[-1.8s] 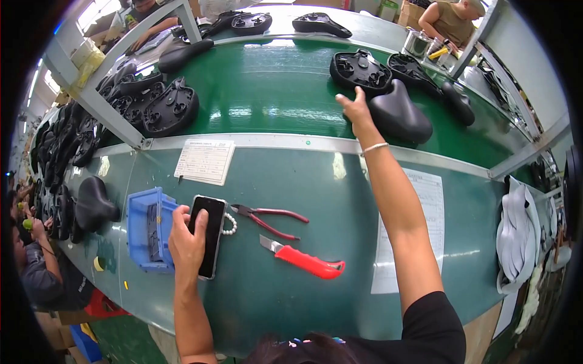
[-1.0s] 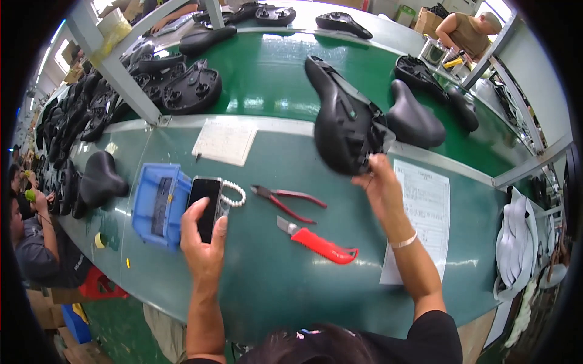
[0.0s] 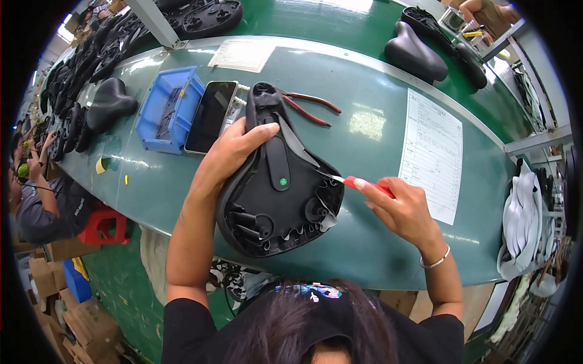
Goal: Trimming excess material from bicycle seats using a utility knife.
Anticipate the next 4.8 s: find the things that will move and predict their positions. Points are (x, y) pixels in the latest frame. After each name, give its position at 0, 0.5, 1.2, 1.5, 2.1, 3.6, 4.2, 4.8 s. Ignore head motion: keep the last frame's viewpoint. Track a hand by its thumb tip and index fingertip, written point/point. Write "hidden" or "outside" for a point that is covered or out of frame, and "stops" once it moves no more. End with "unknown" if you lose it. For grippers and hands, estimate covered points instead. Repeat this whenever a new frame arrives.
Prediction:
red utility knife: (364, 186) (351, 222) (372, 160) (381, 202) (360, 196) (376, 235) (365, 209) (365, 176)
black bicycle seat: (278, 187) (278, 191) (293, 214) (292, 217) (299, 202) (314, 235) (299, 189) (308, 200)
black and grey cover scrap: hidden hidden hidden hidden hidden (120, 110) (302, 115) (302, 115)
left hand: (273, 125)/(275, 129) (256, 138)/(259, 145) (295, 198)/(279, 166) (330, 196)/(312, 198) (323, 151)/(317, 144) (134, 91)/(140, 106) (284, 207)/(267, 175) (302, 233)/(278, 197)
right hand: (374, 200)/(361, 179) (351, 251)/(351, 220) (349, 186)/(359, 156) (377, 219)/(379, 185) (363, 217)/(363, 182) (383, 261)/(379, 231) (369, 231)/(370, 199) (360, 196)/(375, 161)

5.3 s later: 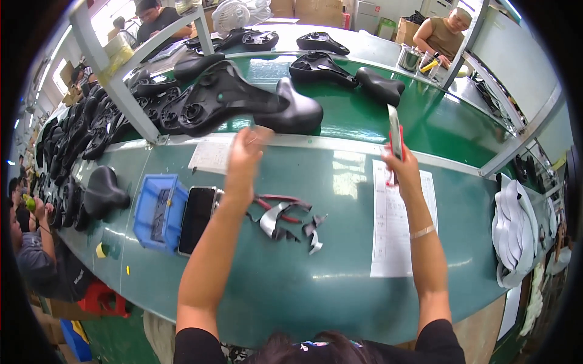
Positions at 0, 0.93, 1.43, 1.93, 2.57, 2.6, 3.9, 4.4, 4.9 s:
red utility knife: (396, 141) (404, 134) (381, 97) (424, 234) (357, 283) (360, 284) (366, 263) (373, 309) (358, 315)
black bicycle seat: (221, 98) (231, 86) (231, 86) (231, 86) (231, 86) (231, 86) hidden hidden hidden
black bicycle seat: (293, 111) (245, 155) (272, 231) (297, 259) (290, 303) (285, 302) (291, 321) (296, 326) (299, 327)
black bicycle seat: (320, 69) (370, 160) (385, 201) stops
black bicycle seat: (380, 86) (380, 86) (362, 85) (394, 164) stops
left hand: (259, 132)/(252, 126) (211, 162)/(223, 156) (237, 246)/(241, 234) (269, 293)/(270, 282) (284, 275)/(287, 258) (279, 275)/(281, 257) (250, 309)/(225, 298) (317, 305)/(311, 307) (253, 256)/(283, 266)
right hand: (384, 155)/(387, 146) (400, 141)/(394, 134) (376, 87)/(380, 88) (407, 235)/(411, 217) (355, 298)/(360, 273) (357, 299)/(361, 273) (354, 276)/(362, 248) (371, 315)/(380, 293) (371, 329)/(363, 308)

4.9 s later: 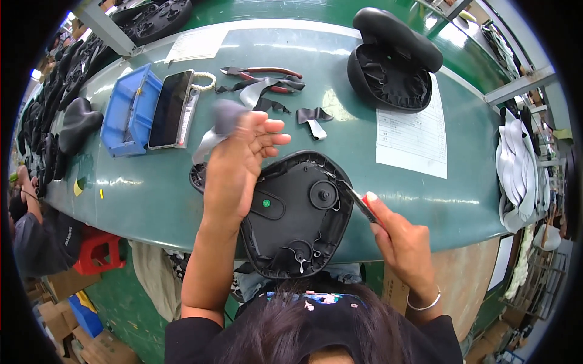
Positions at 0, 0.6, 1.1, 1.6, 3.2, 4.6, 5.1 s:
red utility knife: (365, 207) (363, 236) (355, 169) (374, 173) (378, 252) (351, 223) (451, 186)
black bicycle seat: (291, 214) (294, 223) (291, 223) (291, 215) (296, 239) (296, 239) (257, 118)
dark grey cover scrap: hidden hidden hidden hidden hidden (195, 175) (183, 107)
left hand: (230, 111)/(268, 128) (293, 168)/(279, 168) (276, 171)/(262, 171) (327, 179)/(321, 177) (120, 96)/(133, 93) (180, 179)/(190, 182) (203, 111)/(217, 107)
right hand: (380, 229)/(373, 193) (367, 263)/(369, 224) (350, 193)/(354, 155) (371, 188)/(378, 152) (379, 259)/(385, 226) (369, 244)/(354, 213) (431, 187)/(439, 166)

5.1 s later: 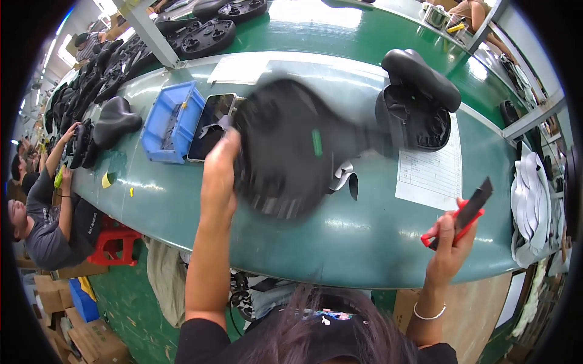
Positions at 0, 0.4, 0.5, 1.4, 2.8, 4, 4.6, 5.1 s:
red utility knife: (460, 219) (455, 144) (447, 114) (370, 193) (370, 211) (373, 191) (386, 243) (373, 296)
black bicycle seat: (290, 148) (257, 30) stops
black bicycle seat: (422, 78) (422, 78) (422, 78) (281, 194) (287, 234) (313, 246) (312, 257) (312, 258)
black and white cover scrap: (343, 175) (361, 196) (379, 235) (389, 266) stops
left hand: (242, 136)/(254, 133) (342, 241)/(343, 232) (355, 267)/(355, 259) (273, 137)/(267, 137) (324, 202)/(306, 203) (235, 200)/(278, 211) (353, 236)/(346, 224) (100, 170)/(106, 157)
right hand: (441, 220)/(450, 201) (441, 139)/(449, 119) (444, 104)/(449, 90) (377, 210)/(370, 178) (360, 230)/(367, 187) (383, 195)/(353, 186) (397, 260)/(383, 231) (371, 309)/(383, 279)

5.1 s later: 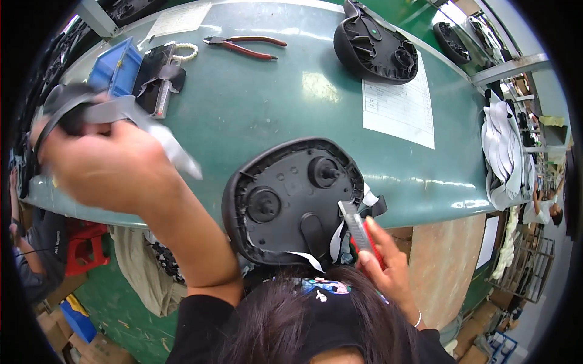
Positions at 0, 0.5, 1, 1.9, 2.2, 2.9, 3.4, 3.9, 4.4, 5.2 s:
red utility knife: (364, 238) (433, 124) (355, 172) (362, 202) (345, 114) (347, 151) (345, 125) (356, 125) (379, 174) (396, 202)
black bicycle seat: (374, 47) (374, 47) (311, 114) (269, 160) (270, 167) (277, 178) (286, 150) (310, 190) stops
black bicycle seat: (293, 202) outside outside stops
left hand: (55, 128)/(62, 113) (256, 64)/(262, 77) (279, 71)/(290, 83) (235, 100)/(236, 110) (220, 126)/(218, 124) (327, 125)/(309, 137) (294, 75)/(286, 72) (206, 197)/(261, 214) (240, 122)/(245, 113) (202, 88)/(205, 85)
right hand: (364, 253)/(372, 220) (422, 112)/(423, 106) (342, 187)/(339, 175) (356, 219)/(363, 181) (338, 132)/(345, 94) (363, 175)/(349, 139) (360, 148)/(348, 113) (365, 128)/(333, 126) (408, 203)/(384, 167) (365, 221)/(387, 184)

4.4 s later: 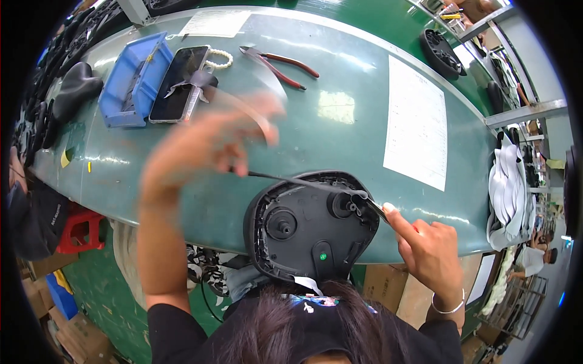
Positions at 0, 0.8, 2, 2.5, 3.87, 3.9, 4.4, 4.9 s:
red utility knife: (382, 212) (395, 239) (344, 215) (426, 159) (400, 173) (400, 174) (363, 205) (376, 135)
black bicycle seat: (312, 227) (312, 227) (290, 156) (307, 153) outside outside hidden hidden
black bicycle seat: (442, 53) (442, 53) (442, 53) (442, 53) (326, 127) (323, 129) (320, 147) (303, 190)
left hand: (245, 152)/(251, 140) (208, 124)/(212, 118) (312, 193)/(312, 185) (283, 105)/(265, 120) (310, 78)/(308, 88) (309, 79)/(306, 87) (279, 97)/(278, 99) (236, 151)/(223, 129)
right hand: (407, 241)/(389, 207) (363, 256)/(388, 220) (369, 232)/(339, 208) (412, 161)/(419, 148) (388, 188)/(395, 161) (392, 188)/(402, 160) (364, 226)/(368, 192) (362, 146)/(379, 111)

